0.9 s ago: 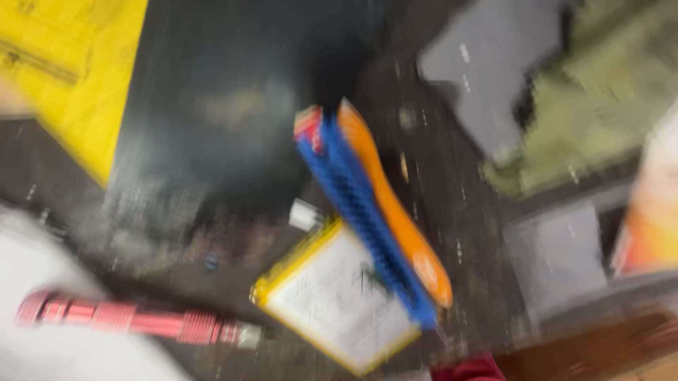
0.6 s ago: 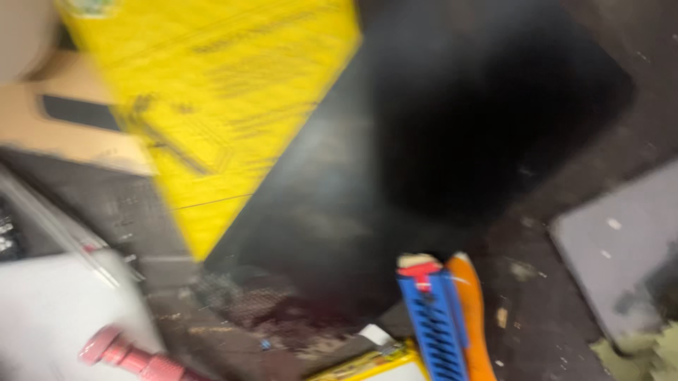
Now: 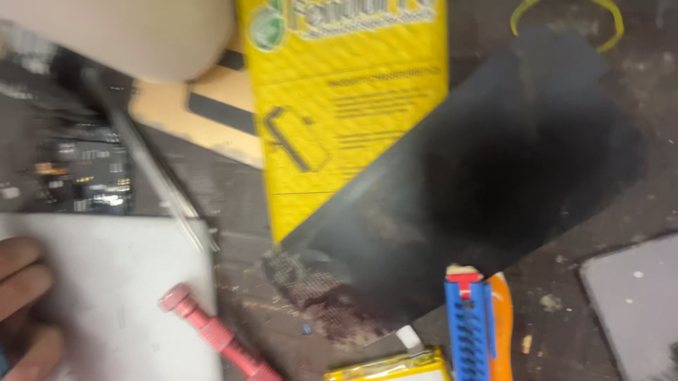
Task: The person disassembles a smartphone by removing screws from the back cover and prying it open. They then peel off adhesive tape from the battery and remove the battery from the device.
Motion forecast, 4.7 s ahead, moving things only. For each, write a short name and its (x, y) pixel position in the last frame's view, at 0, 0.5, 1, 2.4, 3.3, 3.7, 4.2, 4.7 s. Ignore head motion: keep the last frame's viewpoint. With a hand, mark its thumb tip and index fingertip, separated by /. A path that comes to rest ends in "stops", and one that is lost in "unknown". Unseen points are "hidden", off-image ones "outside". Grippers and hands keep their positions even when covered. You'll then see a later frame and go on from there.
left hand: outside/(39, 208) outside (44, 333)/(173, 301) outside outside outside outside outside
right hand: (451, 243)/(450, 239) (459, 276)/(462, 271) outside/(481, 375) outside outside outside outside outside

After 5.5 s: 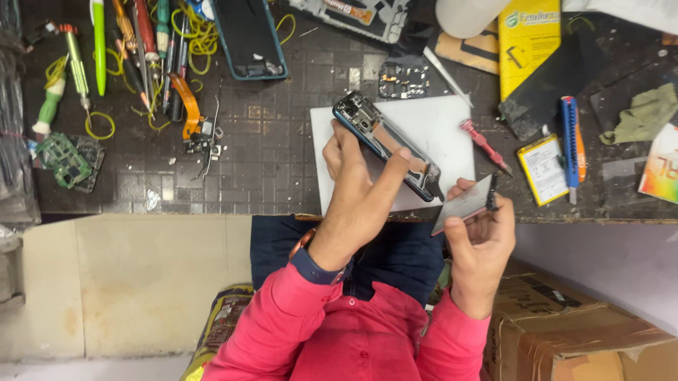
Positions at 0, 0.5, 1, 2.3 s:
opened smartphone with orange ribbon cable: (388, 148) (396, 146) (413, 140) (413, 140)
silver-white phone battery with black edges: (466, 204) (481, 205) (418, 194) (315, 185)
left hand: (405, 158)/(366, 121) (400, 198)/(361, 138) (421, 211)/(426, 166) (296, 173)/(304, 157)
right hand: (448, 216)/(474, 191) (466, 215)/(489, 189) (407, 225)/(441, 182) (552, 246)/(566, 271)

